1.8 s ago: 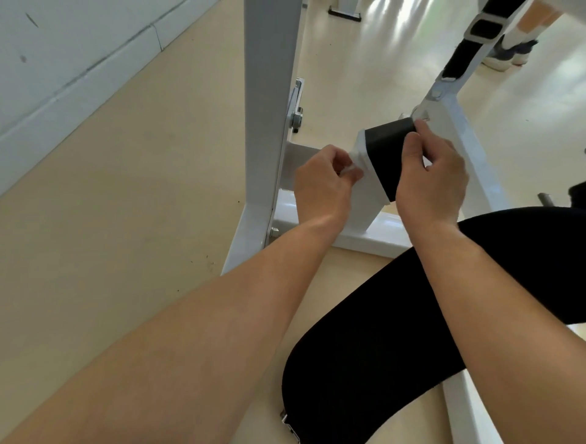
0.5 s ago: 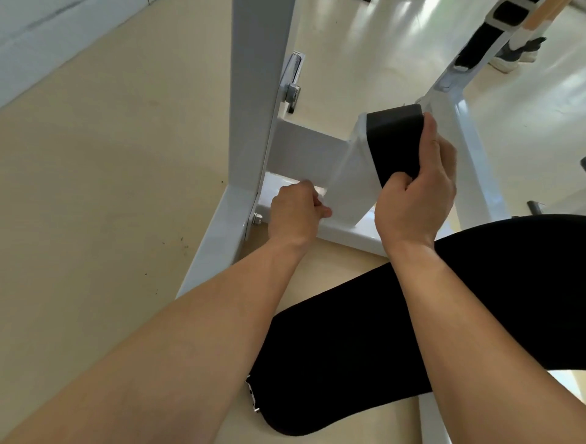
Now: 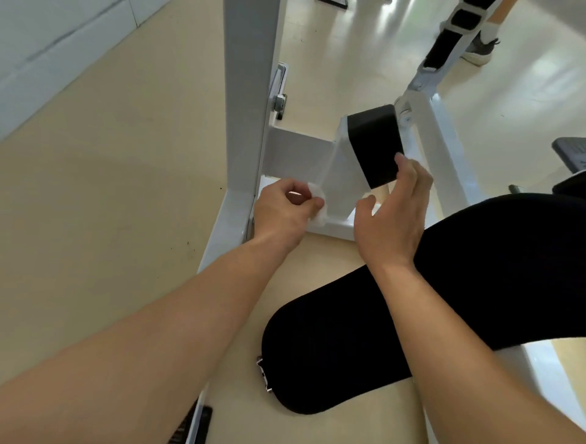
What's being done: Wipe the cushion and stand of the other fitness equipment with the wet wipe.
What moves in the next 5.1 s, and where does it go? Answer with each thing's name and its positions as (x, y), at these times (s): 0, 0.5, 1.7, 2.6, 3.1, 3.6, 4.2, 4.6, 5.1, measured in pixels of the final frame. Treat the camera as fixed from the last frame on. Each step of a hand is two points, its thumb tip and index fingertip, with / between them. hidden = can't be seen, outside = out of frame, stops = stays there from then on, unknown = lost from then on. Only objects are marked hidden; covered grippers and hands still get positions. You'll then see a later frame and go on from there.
white wet wipe: (317, 203) (330, 183) (342, 218) (294, 245) (264, 267) (214, 290) (110, 338) hidden hidden
black padded belt with buckle: (435, 293) (435, 293) (435, 293) (435, 293) (435, 293) (458, 279) (463, 248) (511, 218) hidden
left hand: (321, 199)/(312, 197) (311, 191)/(310, 179) (264, 205)/(273, 201) (303, 234)/(303, 237) (266, 238)/(265, 245) (209, 277)/(220, 285) (99, 351)/(120, 362) unknown
right hand: (368, 196)/(396, 155) (336, 184)/(341, 181) (349, 211)/(346, 213) (300, 244)/(296, 238) (327, 289)/(312, 271) (293, 348)/(265, 314) (237, 377)/(209, 372) (72, 266)/outside unknown

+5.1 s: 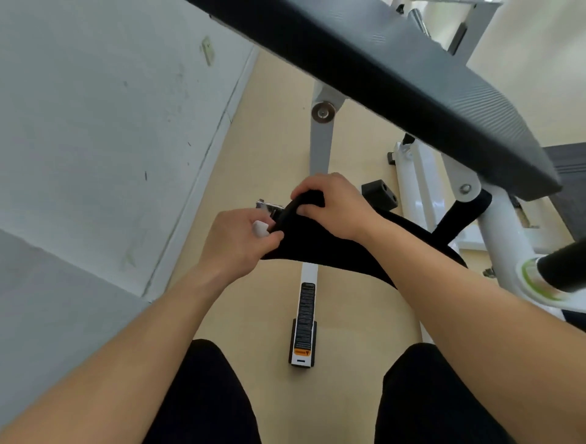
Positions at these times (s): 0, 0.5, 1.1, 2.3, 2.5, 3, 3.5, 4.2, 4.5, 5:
white wet wipe: (261, 228) (168, 102) outside (370, 42) (350, 129) (323, 242) (390, 257) (441, 254) (443, 254) (438, 272)
black padded belt with buckle: (353, 245) (304, 220) (319, 123) (437, 132) (497, 187) stops
left hand: (279, 233)/(272, 235) (209, 112)/(206, 121) outside (372, 29)/(368, 52) (332, 93)/(327, 103) (324, 247)/(318, 233) (388, 259)/(390, 255) (439, 257)/(438, 253) (441, 257)/(442, 263) (438, 271)/(444, 285)
right hand: (299, 206)/(291, 196) (273, 191)/(284, 132) (336, 110)/(326, 63) (409, 12)/outside (380, 45)/(383, 23) (345, 242)/(341, 230) (407, 264)/(406, 253) (446, 291)/(457, 275) (455, 290)/(454, 274) (456, 289)/(455, 273)

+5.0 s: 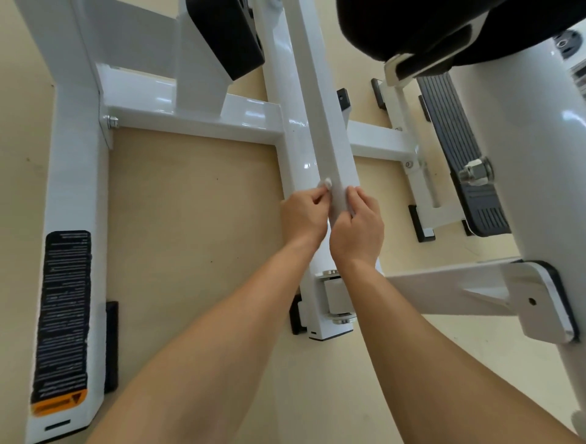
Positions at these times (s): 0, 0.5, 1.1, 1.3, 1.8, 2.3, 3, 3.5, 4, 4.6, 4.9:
white wet wipe: (327, 184) (331, 191) (322, 145) (322, 135) (310, 97) (316, 150) (349, 262) (361, 273) (353, 286) (305, 267) (300, 253)
left hand: (329, 182)/(334, 203) (331, 195)/(335, 205) (321, 142)/(320, 150) (320, 135)/(322, 140) (312, 124)/(318, 102) (315, 174)/(325, 154) (349, 278)/(358, 268) (359, 278)/(362, 276) (353, 287)/(351, 286) (304, 268)/(301, 266) (298, 256)/(297, 254)
right hand: (352, 209)/(349, 184) (355, 209)/(350, 187) (354, 214)/(346, 189) (352, 207)/(345, 188) (353, 183)/(341, 166) (352, 185)/(341, 164) (368, 221)/(348, 198) (357, 212)/(342, 202) (333, 226)/(321, 212) (342, 239)/(331, 222) (329, 233)/(317, 218)

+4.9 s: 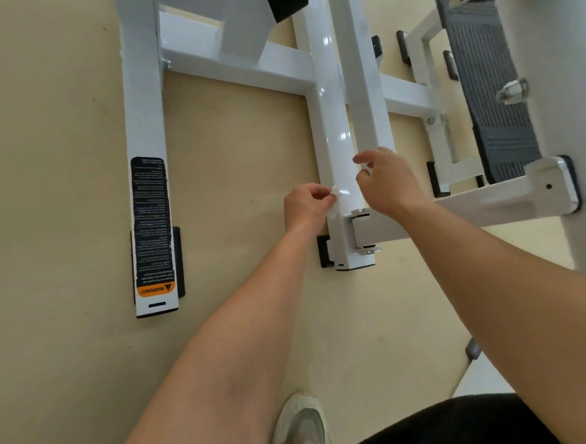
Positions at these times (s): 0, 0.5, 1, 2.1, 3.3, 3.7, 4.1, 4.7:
white wet wipe: (334, 192) (329, 174) (322, 167) (332, 177) (177, 253) (179, 274) (145, 166) (36, 122)
left hand: (332, 194)/(331, 193) (328, 173)/(328, 176) (318, 169)/(319, 168) (332, 180)/(332, 177) (82, 225)/(96, 218) (89, 228)/(100, 224) (35, 176)/(36, 169) outside
right hand: (365, 169)/(353, 157) (375, 152)/(366, 128) (371, 152)/(363, 127) (367, 144)/(363, 130) (187, 263)/(174, 274) (191, 286)/(186, 301) (167, 161)/(151, 161) (74, 79)/(40, 98)

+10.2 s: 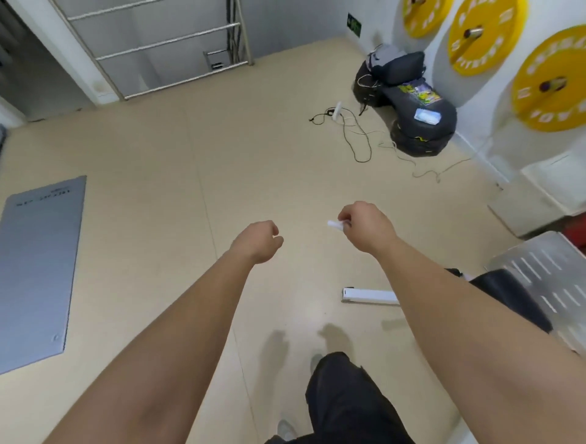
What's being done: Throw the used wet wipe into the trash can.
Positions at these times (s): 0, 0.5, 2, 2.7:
white wet wipe: (335, 224) (420, 128) (564, 180) hidden
white trash can swing lid: hidden (573, 179) (573, 179) (584, 172)
left hand: (277, 236)/(274, 231) (372, 123)/(369, 124) (558, 160)/(562, 161) (552, 165)/(562, 165)
right hand: (351, 221)/(341, 220) (435, 128)/(425, 129) (570, 184)/(567, 183) (576, 178)/(568, 177)

